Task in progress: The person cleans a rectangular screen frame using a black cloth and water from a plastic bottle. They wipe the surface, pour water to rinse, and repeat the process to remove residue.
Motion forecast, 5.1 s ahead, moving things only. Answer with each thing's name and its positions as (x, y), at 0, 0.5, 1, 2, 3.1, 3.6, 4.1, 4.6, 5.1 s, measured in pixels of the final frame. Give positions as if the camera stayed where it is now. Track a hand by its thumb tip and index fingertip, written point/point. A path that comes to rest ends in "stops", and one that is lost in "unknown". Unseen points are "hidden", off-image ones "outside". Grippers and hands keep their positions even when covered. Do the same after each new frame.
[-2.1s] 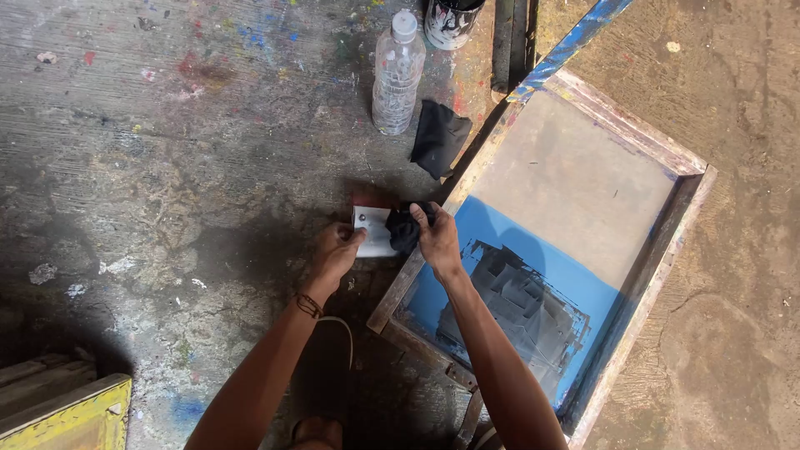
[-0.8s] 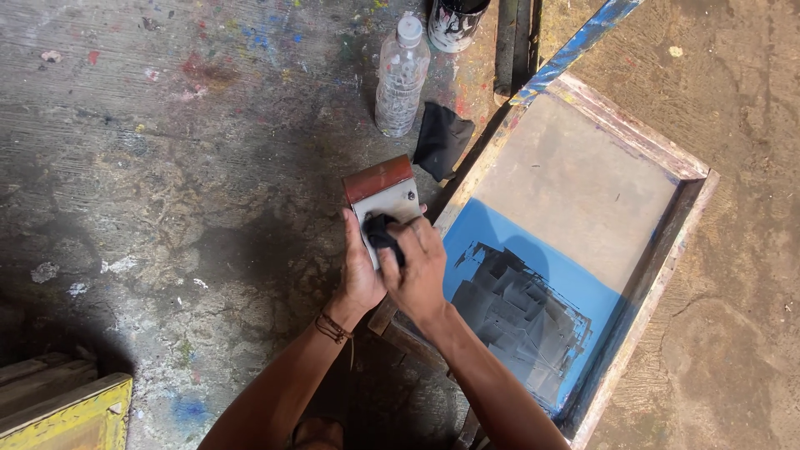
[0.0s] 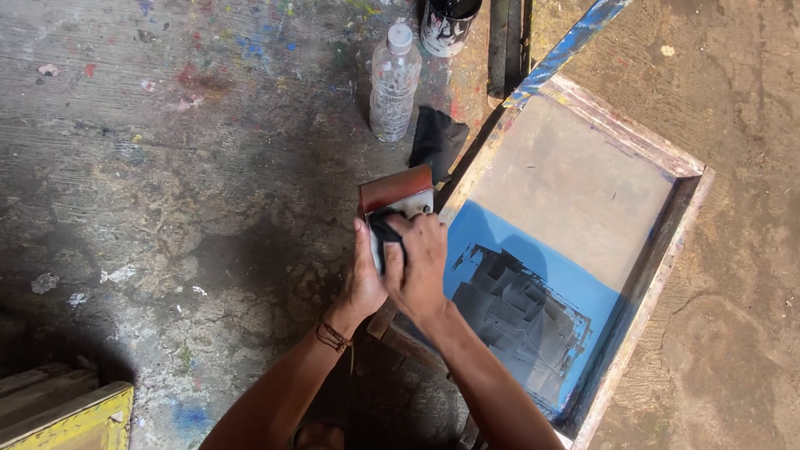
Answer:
metal squeegee with red blade: (396, 210) (397, 220) (391, 239) (395, 255) (389, 236) (372, 226) (383, 232) (403, 193) (379, 201)
black wiping cloth: (385, 229) (394, 221) (427, 196) (434, 213) (425, 208) (449, 218) (459, 202) (425, 257) (393, 233)
left hand: (358, 208)/(401, 205) (367, 223)/(392, 200) (359, 230)/(375, 200) (364, 260)/(395, 246) (357, 224)/(391, 204) (322, 206)/(365, 193) (338, 211)/(377, 207) (377, 202)/(360, 180) (330, 209)/(397, 180)
right hand: (390, 237)/(382, 223) (401, 220)/(386, 215) (429, 198)/(426, 186) (438, 211)/(438, 211) (420, 209)/(423, 201) (445, 217)/(442, 212) (450, 197)/(454, 201) (425, 226)/(422, 261) (384, 246)/(382, 243)

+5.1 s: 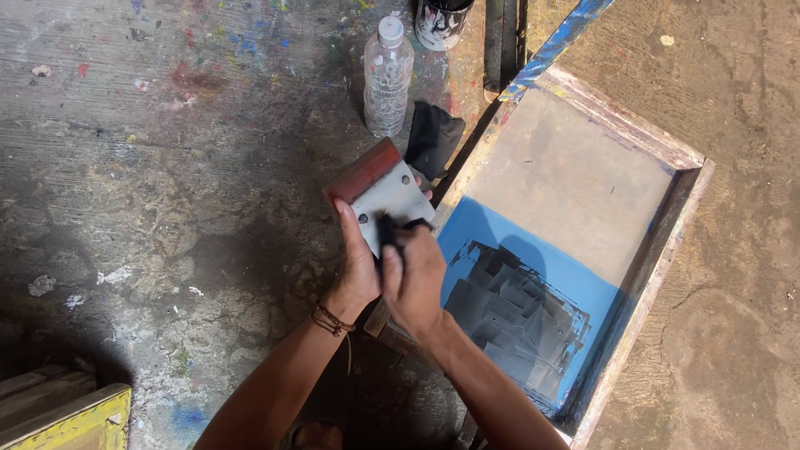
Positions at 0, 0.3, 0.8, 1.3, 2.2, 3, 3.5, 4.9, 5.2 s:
metal squeegee with red blade: (381, 199) (378, 214) (386, 227) (394, 230) (396, 253) (399, 233) (402, 232) (380, 251) (369, 244)
black wiping cloth: (395, 231) (389, 218) (423, 203) (377, 225) (418, 198) (454, 188) (452, 188) (465, 188) (413, 233)
left hand: (331, 208)/(399, 178) (334, 197)/(393, 196) (342, 206)/(392, 184) (360, 216)/(389, 201) (362, 242)/(407, 216) (417, 259)/(405, 205) (399, 259)/(403, 206) (375, 261)/(386, 241) (361, 252)/(370, 238)
right hand: (386, 244)/(385, 241) (384, 230)/(390, 223) (420, 204)/(424, 206) (383, 230)/(384, 228) (415, 203)/(417, 215) (447, 185)/(448, 208) (447, 181)/(445, 191) (468, 176)/(457, 206) (401, 230)/(409, 245)

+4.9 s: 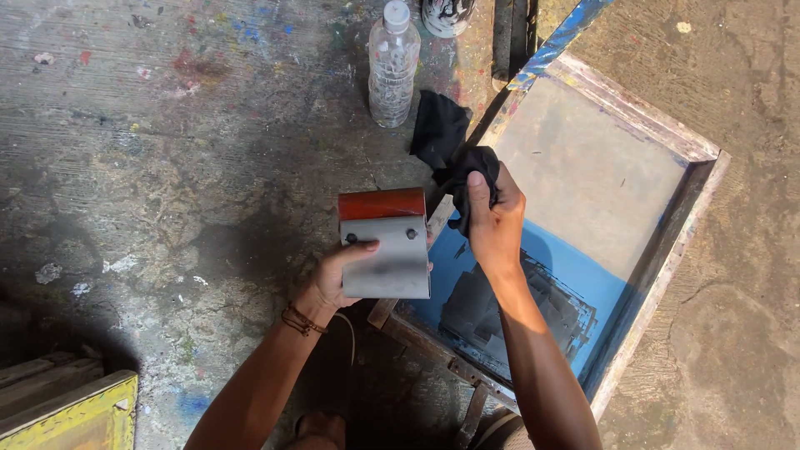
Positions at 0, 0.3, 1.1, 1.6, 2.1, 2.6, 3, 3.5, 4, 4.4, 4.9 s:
metal squeegee with red blade: (384, 243) (373, 235) (392, 210) (392, 243) (353, 176) (340, 175) stops
black wiping cloth: (472, 179) (417, 225) (386, 234) (443, 191) (430, 199) (456, 217) (496, 231) (545, 283) (510, 263) (551, 276) (530, 270)
clear plastic water bottle: (392, 67) (392, 67) (392, 67) (392, 67) (392, 67) (392, 67) (451, 68) (476, 232) (380, 269) (414, 265) (391, 278)
left hand: (380, 252)/(391, 231) (367, 243)/(375, 229) (363, 199)/(372, 205) (399, 225)/(386, 227) (346, 183)/(332, 172) (400, 114)/(363, 68) (451, 82)/(415, 46) (452, 238)/(444, 186) (386, 292)/(395, 243) (414, 264)/(421, 247) (395, 290)/(401, 260)
right hand: (475, 166)/(464, 197) (405, 222)/(414, 237) (370, 247)/(385, 241) (431, 191)/(426, 181) (424, 194)/(427, 198) (455, 203)/(459, 218) (496, 241)/(501, 222) (553, 300)/(556, 286) (511, 275)/(511, 254) (552, 281)/(560, 261) (523, 286)/(527, 269)

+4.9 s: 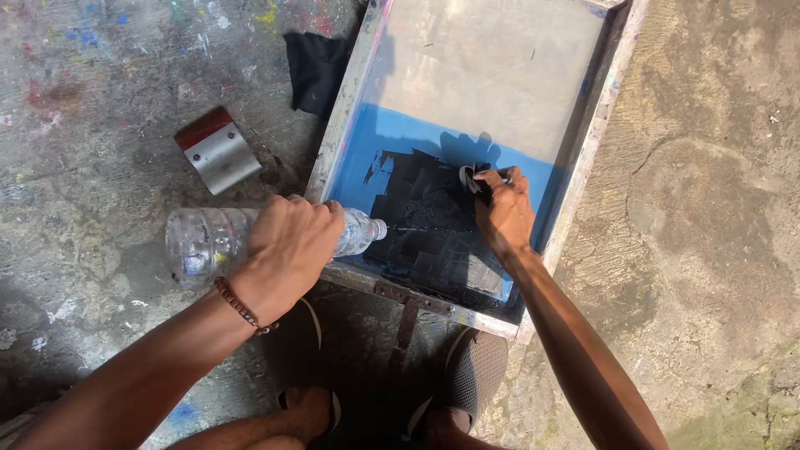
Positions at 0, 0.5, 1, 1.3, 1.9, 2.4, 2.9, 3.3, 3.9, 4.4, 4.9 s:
black wiping cloth: (479, 183) (439, 177) (460, 217) (469, 223) (474, 207) (464, 198) (373, 253) (373, 256) (507, 168) (402, 256) (396, 279)
clear plastic water bottle: (272, 238) (253, 227) (266, 232) (264, 230) (277, 227) (263, 226) (265, 229) (246, 226) (319, 232) (295, 221) (305, 206)
left hand: (322, 245)/(316, 214) (307, 247)/(299, 193) (314, 254)/(311, 201) (313, 254)/(312, 199) (330, 218)/(328, 209) (315, 225)/(310, 200) (319, 247)/(315, 193) (299, 221)/(297, 211) (374, 228)/(366, 228) (346, 237)/(338, 184) (349, 224)/(338, 173)
right hand: (476, 201)/(476, 182) (436, 199)/(427, 190) (449, 200)/(465, 212) (476, 214)/(477, 206) (490, 170)/(515, 209) (449, 212)/(456, 195) (382, 232)/(369, 219) (387, 241)/(375, 236) (519, 179)/(515, 166) (419, 260)/(410, 251) (413, 294)/(405, 283)

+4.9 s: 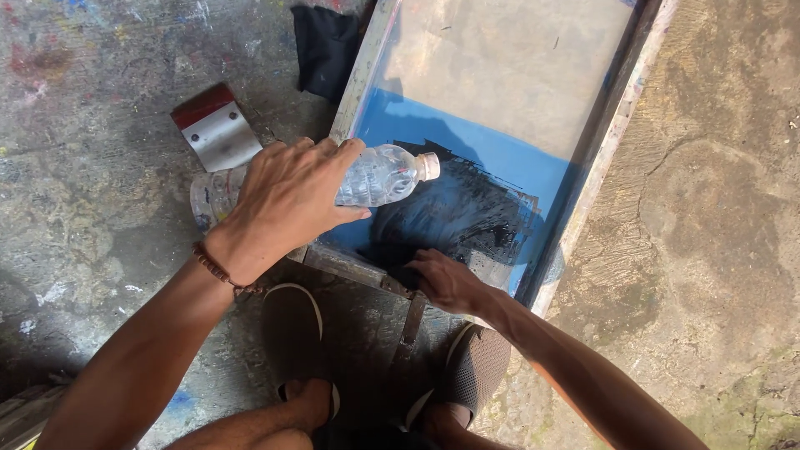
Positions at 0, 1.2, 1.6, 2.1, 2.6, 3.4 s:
black wiping cloth: (400, 264) (486, 244) (440, 260) (526, 230) (439, 259) (568, 210)
clear plastic water bottle: (312, 185) (351, 220) (356, 216) (385, 220) (356, 216) (362, 211)
left hand: (359, 207)/(349, 151) (385, 253)/(398, 200) (388, 257)/(403, 204) (414, 263)/(428, 213) (392, 247)/(410, 197) (406, 217)/(426, 198)
right hand: (417, 280)/(409, 269) (496, 262)/(494, 257) (443, 272)/(441, 265) (531, 259)/(526, 228) (434, 255)/(429, 242) (564, 183)/(571, 195)

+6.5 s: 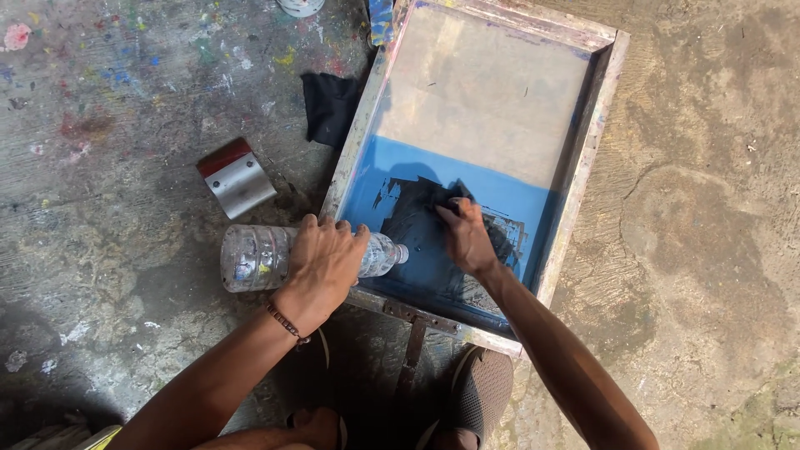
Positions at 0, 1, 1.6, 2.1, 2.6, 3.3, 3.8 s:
black wiping cloth: (450, 202) (429, 247) (414, 239) (463, 254) (438, 278) (373, 172) (253, 91)
clear plastic water bottle: (311, 256) (307, 255) (306, 254) (313, 255) (328, 257) (273, 183) (124, 82)
left hand: (353, 276)/(356, 230) (343, 278)/(342, 235) (344, 278)/(350, 235) (351, 269)/(357, 235) (361, 275)/(364, 230) (300, 206)/(262, 163) (155, 82)/(96, 68)
right hand: (448, 231)/(431, 216) (433, 253)/(430, 252) (411, 274)/(396, 265) (465, 257)/(463, 259) (443, 262)/(436, 277) (371, 168)/(381, 175) (235, 68)/(226, 50)

